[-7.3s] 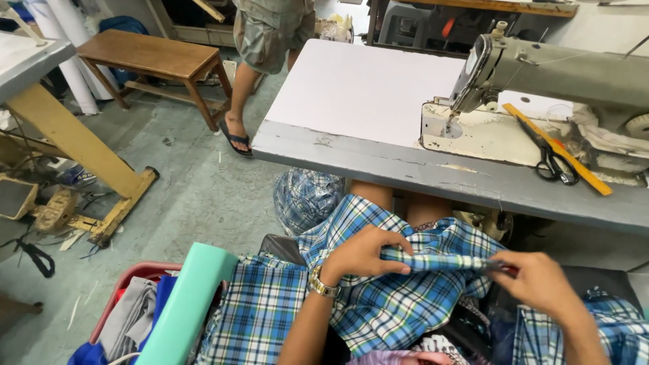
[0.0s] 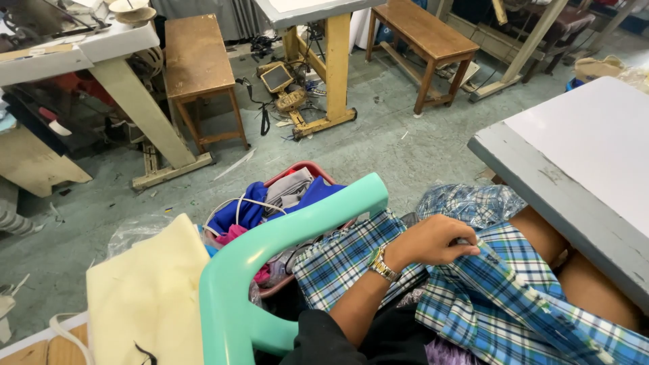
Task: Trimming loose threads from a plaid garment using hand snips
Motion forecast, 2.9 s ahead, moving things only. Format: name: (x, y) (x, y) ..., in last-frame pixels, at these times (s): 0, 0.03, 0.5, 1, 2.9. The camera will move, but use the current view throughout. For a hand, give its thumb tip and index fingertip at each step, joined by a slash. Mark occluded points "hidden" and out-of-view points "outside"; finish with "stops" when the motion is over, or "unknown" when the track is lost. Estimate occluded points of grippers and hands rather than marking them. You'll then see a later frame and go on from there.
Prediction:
blue plaid garment: (497, 299) (496, 300) (482, 302) (490, 309) (507, 295)
left hand: (476, 252)/(474, 252) (475, 254)/(473, 253) (459, 270)/(454, 270) (466, 277)/(454, 271) (475, 253)/(464, 254)

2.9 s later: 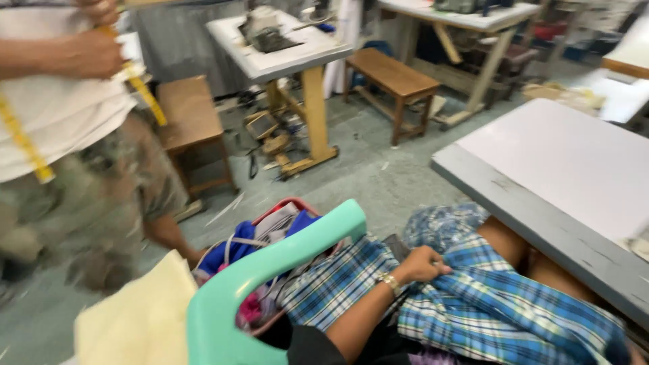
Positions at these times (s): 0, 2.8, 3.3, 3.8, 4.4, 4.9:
blue plaid garment: (487, 304) (442, 269) (487, 265) (606, 331) (546, 300) (549, 303)
left hand: (450, 266)/(442, 269) (432, 203)/(433, 202) (457, 179)/(450, 180) (536, 208)/(529, 210) (480, 188)/(475, 188) (588, 276)/(594, 261)

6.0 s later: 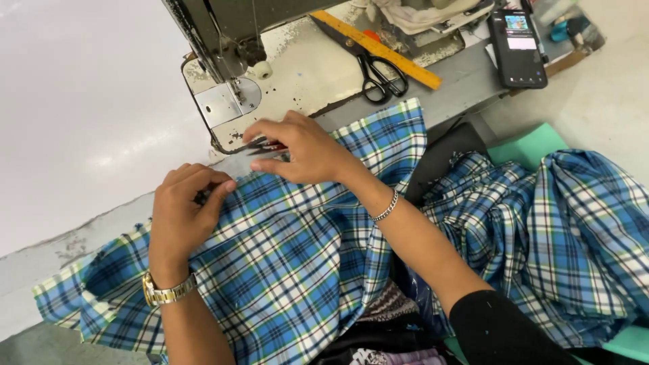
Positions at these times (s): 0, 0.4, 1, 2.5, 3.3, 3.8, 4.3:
blue plaid garment: (269, 253) (273, 262) (264, 265) stops
red-handled thread snips: (266, 148) (251, 177) (251, 152) (251, 171) (247, 172) (248, 172) (247, 178)
left hand: (238, 181)/(234, 187) (235, 180)/(230, 185) (239, 197)/(229, 187) (235, 186)/(231, 192) (238, 195)/(233, 196) (234, 197)/(232, 199) (224, 205)/(229, 209)
right hand: (250, 167)/(243, 142) (245, 185)/(242, 174) (228, 162)/(234, 159) (238, 186)/(252, 174) (238, 192)/(249, 172) (236, 188)/(251, 177) (239, 198)/(245, 177)

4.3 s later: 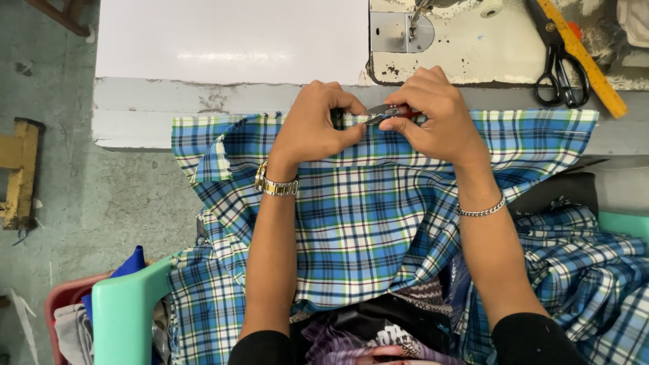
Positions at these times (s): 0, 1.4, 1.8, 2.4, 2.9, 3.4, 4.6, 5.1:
red-handled thread snips: (392, 114) (389, 111) (388, 114) (393, 114) (410, 99) (406, 119) (411, 126) (414, 126)
left hand: (361, 128)/(361, 134) (373, 126)/(367, 105) (370, 131)/(371, 100) (365, 133)/(362, 119) (348, 117)/(347, 107) (341, 118)/(343, 123) (341, 118)/(344, 100) (353, 123)/(363, 109)
right hand: (376, 128)/(388, 112) (373, 119)/(386, 108) (375, 121)/(387, 110) (382, 117)/(395, 116) (385, 105)/(402, 103) (375, 127)/(391, 115) (382, 113)/(390, 118) (384, 117)/(388, 117)

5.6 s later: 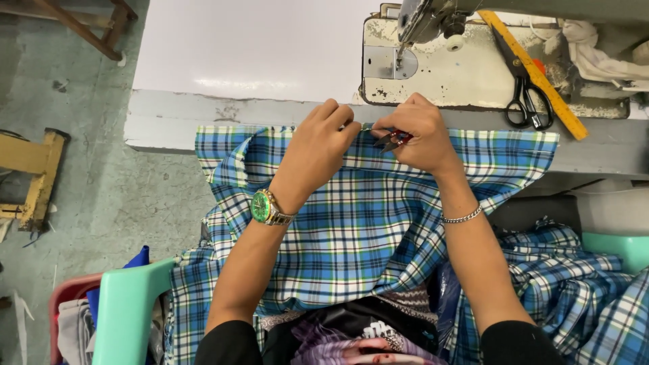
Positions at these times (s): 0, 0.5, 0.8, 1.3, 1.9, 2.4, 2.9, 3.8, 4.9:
blue plaid garment: (350, 216) (352, 210) (338, 208) (356, 206) (356, 209) (350, 214) stops
red-handled thread snips: (393, 139) (396, 136) (391, 138) (394, 131) (395, 132) (368, 113) (356, 123) (357, 122) (362, 122)
left hand: (341, 126)/(354, 134) (313, 141)/(323, 137) (243, 135)/(241, 138) (343, 121)/(352, 110) (345, 141)/(342, 128) (342, 133)/(341, 129) (349, 133)/(337, 137) (345, 131)/(341, 133) (343, 132)/(337, 132)
right hand: (369, 130)/(373, 129) (376, 126)/(376, 127) (386, 122)/(376, 130) (372, 122)/(374, 124) (377, 124)/(374, 125) (355, 124)/(366, 108) (343, 132)/(358, 118) (347, 130)/(360, 122) (352, 122)/(364, 126)

